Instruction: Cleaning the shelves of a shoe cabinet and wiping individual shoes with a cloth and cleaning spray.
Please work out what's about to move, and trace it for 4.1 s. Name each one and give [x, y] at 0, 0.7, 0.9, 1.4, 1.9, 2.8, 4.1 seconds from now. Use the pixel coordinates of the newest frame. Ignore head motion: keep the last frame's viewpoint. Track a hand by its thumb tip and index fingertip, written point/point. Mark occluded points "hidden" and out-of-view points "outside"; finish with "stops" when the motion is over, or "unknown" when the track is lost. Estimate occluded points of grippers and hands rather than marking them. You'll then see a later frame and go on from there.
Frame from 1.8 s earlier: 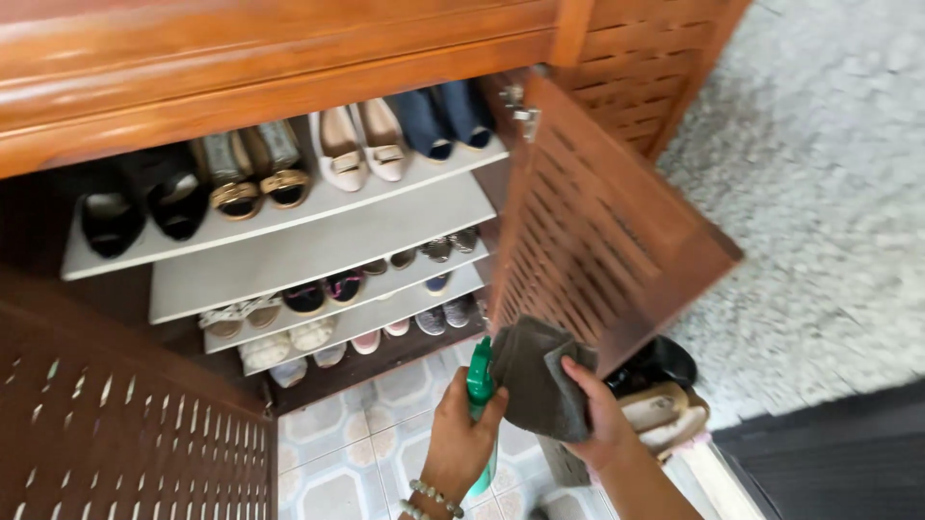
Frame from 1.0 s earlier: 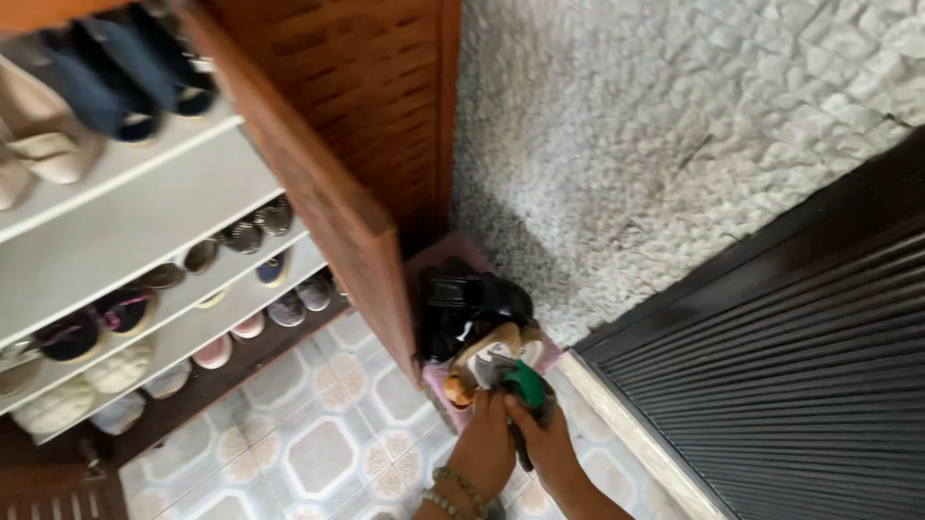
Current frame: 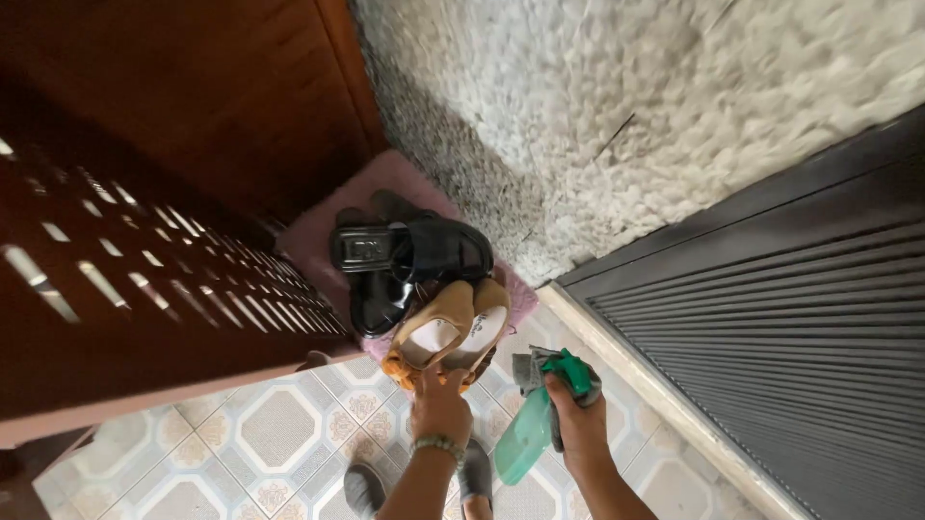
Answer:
green spray bottle: [532, 426] [503, 395] [503, 392] [550, 404] outside [525, 403] [472, 368]
gray cloth: [532, 371] [499, 349] [501, 346] [534, 344] [391, 475] [488, 336] [463, 340]
tan heeled shoe with orange bow: [431, 334] [437, 333] [430, 337] [409, 356] [308, 495] [391, 357] [390, 335]
tan heeled shoe with orange bow: [481, 326] [484, 328] [477, 347] [469, 360] [378, 450] [461, 353] [474, 324]
left hand: [459, 394]/[463, 370] [446, 381]/[447, 376] [443, 397]/[445, 391] [447, 444]/[445, 416] outside/[366, 517] [478, 450]/[448, 407] [428, 376]/[440, 353]
right hand: [551, 378]/[555, 366] [514, 356]/[520, 343] [518, 354]/[523, 338] [570, 360]/[573, 326] [461, 465]/[440, 387] [502, 357]/[509, 318] [470, 352]/[476, 329]

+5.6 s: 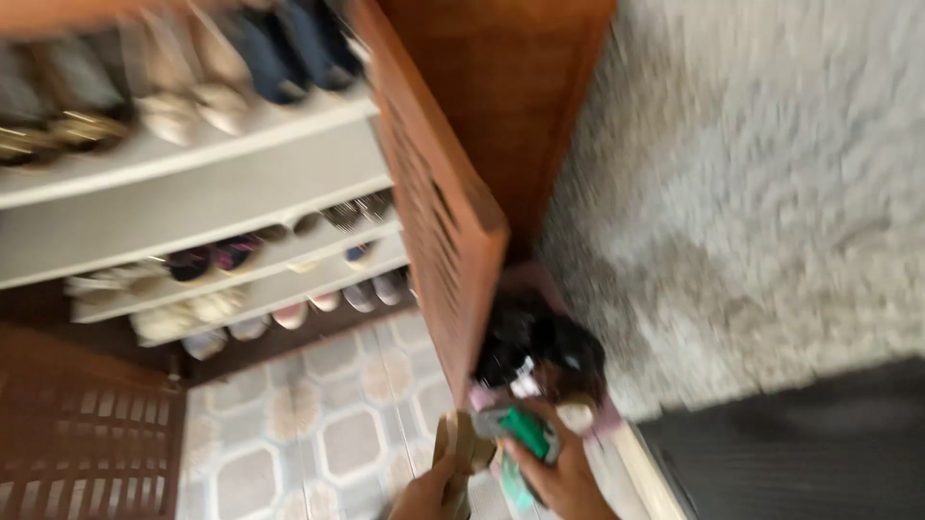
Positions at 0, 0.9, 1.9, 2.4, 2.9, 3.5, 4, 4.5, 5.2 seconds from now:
green spray bottle: [520, 455] outside outside outside stops
gray cloth: [494, 420] outside outside outside outside outside outside outside outside
tan heeled shoe with orange bow: [457, 455] outside outside outside outside outside outside outside outside
left hand: [453, 486]/[461, 461] outside outside outside outside outside outside outside outside
right hand: [510, 441]/[518, 405] outside unknown

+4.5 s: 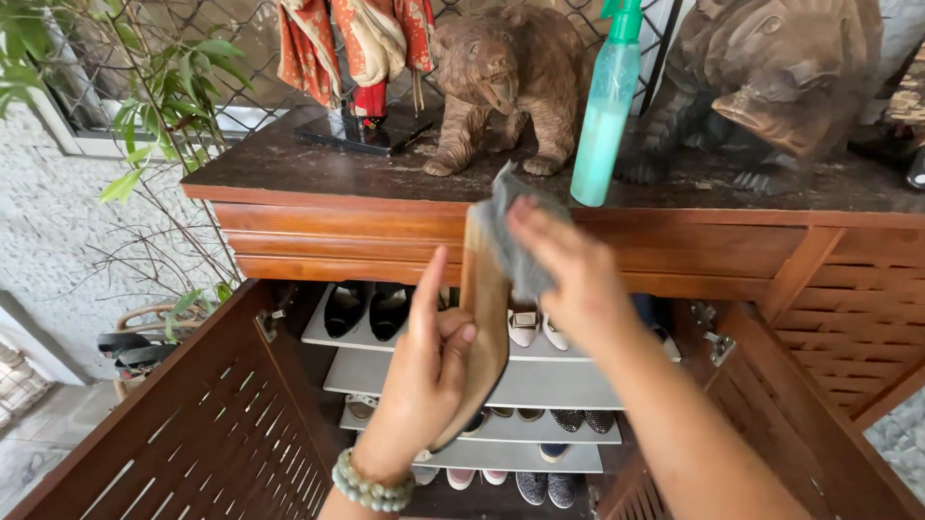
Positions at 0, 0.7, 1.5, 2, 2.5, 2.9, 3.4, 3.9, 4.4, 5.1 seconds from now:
gray cloth: [520, 231] [561, 263] [504, 321] [490, 320] [561, 300] [550, 393] [526, 416] [512, 367] [519, 346] [529, 353]
tan heeled shoe with orange bow: [483, 325] [487, 337] [421, 371] [450, 407] [477, 367] [438, 388] [412, 354] [420, 353] [398, 311] [428, 291]
left hand: [464, 337]/[432, 253] [471, 341]/[461, 306] [487, 327]/[493, 315] [468, 323]/[479, 312] [423, 310]/[453, 288] [405, 325]/[437, 311] [373, 304]/[402, 290] [358, 303]/[387, 285] [319, 307]/[348, 276] [414, 313]/[415, 297]
right hand: [529, 277]/[507, 226] [535, 285]/[544, 234] [511, 359]/[488, 310] [513, 365]/[481, 313] [554, 308]/[552, 283] [537, 387]/[519, 363] [534, 408]/[506, 374] [513, 386]/[495, 362] [539, 344]/[519, 326] [534, 321]/[512, 313]

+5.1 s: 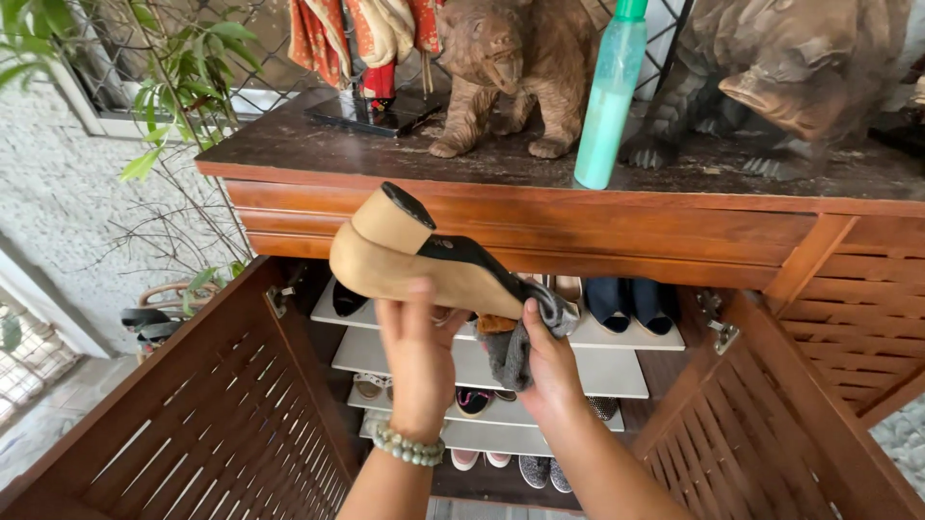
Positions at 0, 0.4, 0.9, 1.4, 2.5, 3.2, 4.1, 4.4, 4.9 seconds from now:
gray cloth: [526, 332] [577, 305] [548, 297] [539, 302] [491, 310] [511, 370] [459, 298] [519, 289] [524, 315]
tan heeled shoe with orange bow: [426, 267] [406, 277] [389, 287] [378, 292] [380, 302] [393, 332] [369, 335] [363, 319] [371, 287]
left hand: [412, 287]/[415, 273] [411, 283]/[433, 273] [399, 282]/[428, 270] [391, 288]/[418, 283] [469, 316]/[429, 288] [435, 303]/[397, 288] [424, 287]/[384, 279] [415, 277]/[370, 267] [392, 263]/[354, 239]
right hand: [532, 300]/[512, 293] [573, 298]/[580, 273] [546, 319]/[546, 277] [550, 326]/[539, 282] [487, 321]/[483, 285] [499, 362]/[500, 334] [468, 329]/[451, 285] [494, 305]/[505, 275] [504, 340]/[499, 315]

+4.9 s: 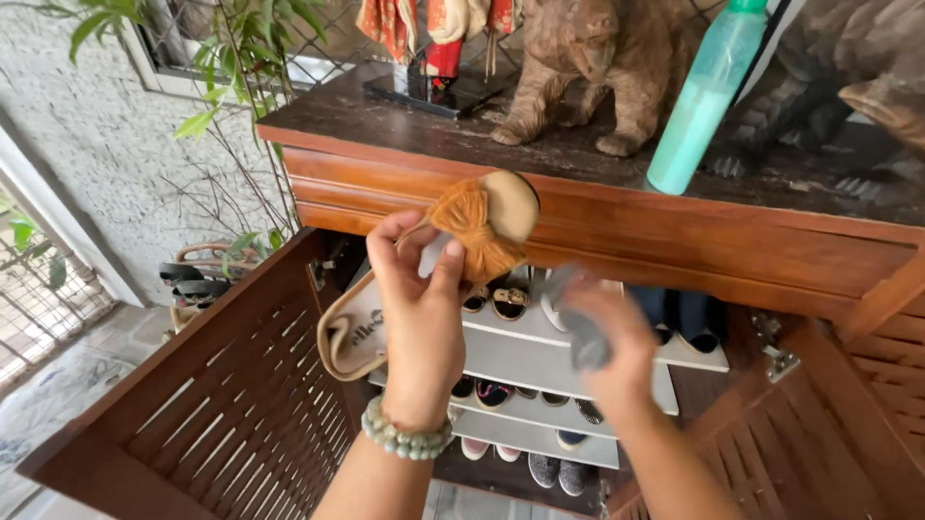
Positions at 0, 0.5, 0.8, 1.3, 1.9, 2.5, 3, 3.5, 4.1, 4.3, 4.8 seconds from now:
gray cloth: [578, 318] [496, 367] [558, 273] [530, 328] [521, 367] [560, 321] [529, 311] [538, 355] [530, 357] [516, 328] [539, 322]
tan heeled shoe with orange bow: [429, 272] [464, 251] [470, 269] [456, 301] [411, 258] [457, 279] [463, 256] [428, 280] [411, 278] [422, 281] [395, 279]
left hand: [454, 249]/[417, 221] [425, 249]/[389, 215] [428, 242]/[398, 226] [407, 256]/[410, 250] [334, 232]/[360, 217] [474, 291]/[465, 264] [476, 310]/[467, 269] [431, 296]/[429, 275] [413, 293]/[409, 272] [424, 297]/[420, 276] [386, 287]/[387, 268]
right hand: [552, 340]/[552, 315] [509, 387]/[494, 341] [537, 290]/[555, 246] [539, 368]/[525, 315] [529, 360]/[522, 353] [560, 303]/[559, 286] [517, 323]/[509, 297] [531, 366]/[526, 326] [524, 360]/[521, 321] [517, 336]/[514, 298] [520, 331]/[529, 294]

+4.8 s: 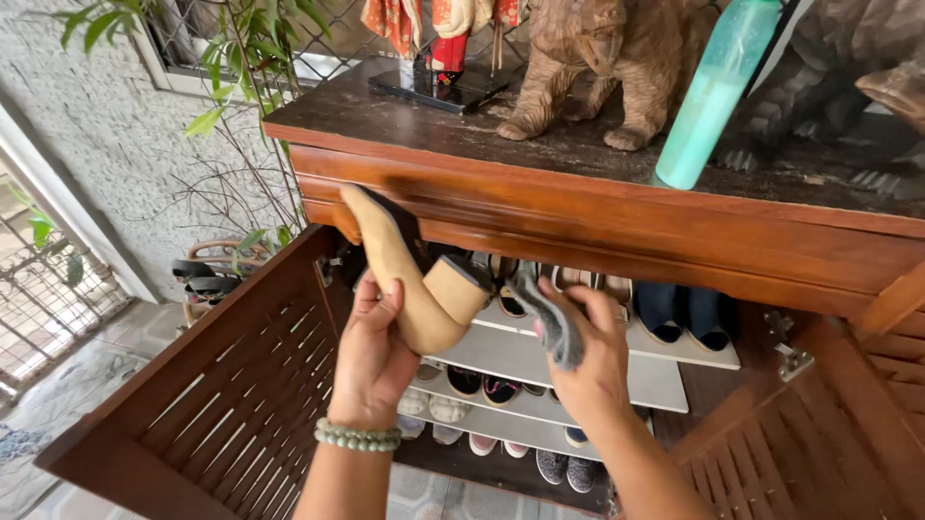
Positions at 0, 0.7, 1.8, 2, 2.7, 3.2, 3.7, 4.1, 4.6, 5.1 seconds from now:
gray cloth: [549, 315] [542, 301] [544, 334] [527, 362] [461, 438] [418, 382] [419, 380] [412, 355] [429, 360] [523, 470]
tan heeled shoe with orange bow: [405, 272] [462, 292] [425, 318] [429, 369] [410, 387] [404, 342] [392, 335] [392, 323] stops
left hand: [396, 279]/[397, 261] [424, 288]/[466, 280] [411, 376]/[404, 351] [388, 392]/[397, 386] [379, 409]/[387, 380] [390, 398]/[391, 368] [392, 390]/[390, 361] [391, 380]/[386, 345] [399, 383]/[399, 353] [489, 479]/[498, 443]
right hand: [530, 324]/[539, 286] [519, 310]/[535, 279] [545, 316]/[545, 308] [518, 334]/[520, 339] [441, 431]/[447, 423] [409, 364]/[412, 363] [408, 367]/[422, 353] [401, 342]/[410, 337] [423, 349]/[432, 344] [525, 459]/[525, 458]

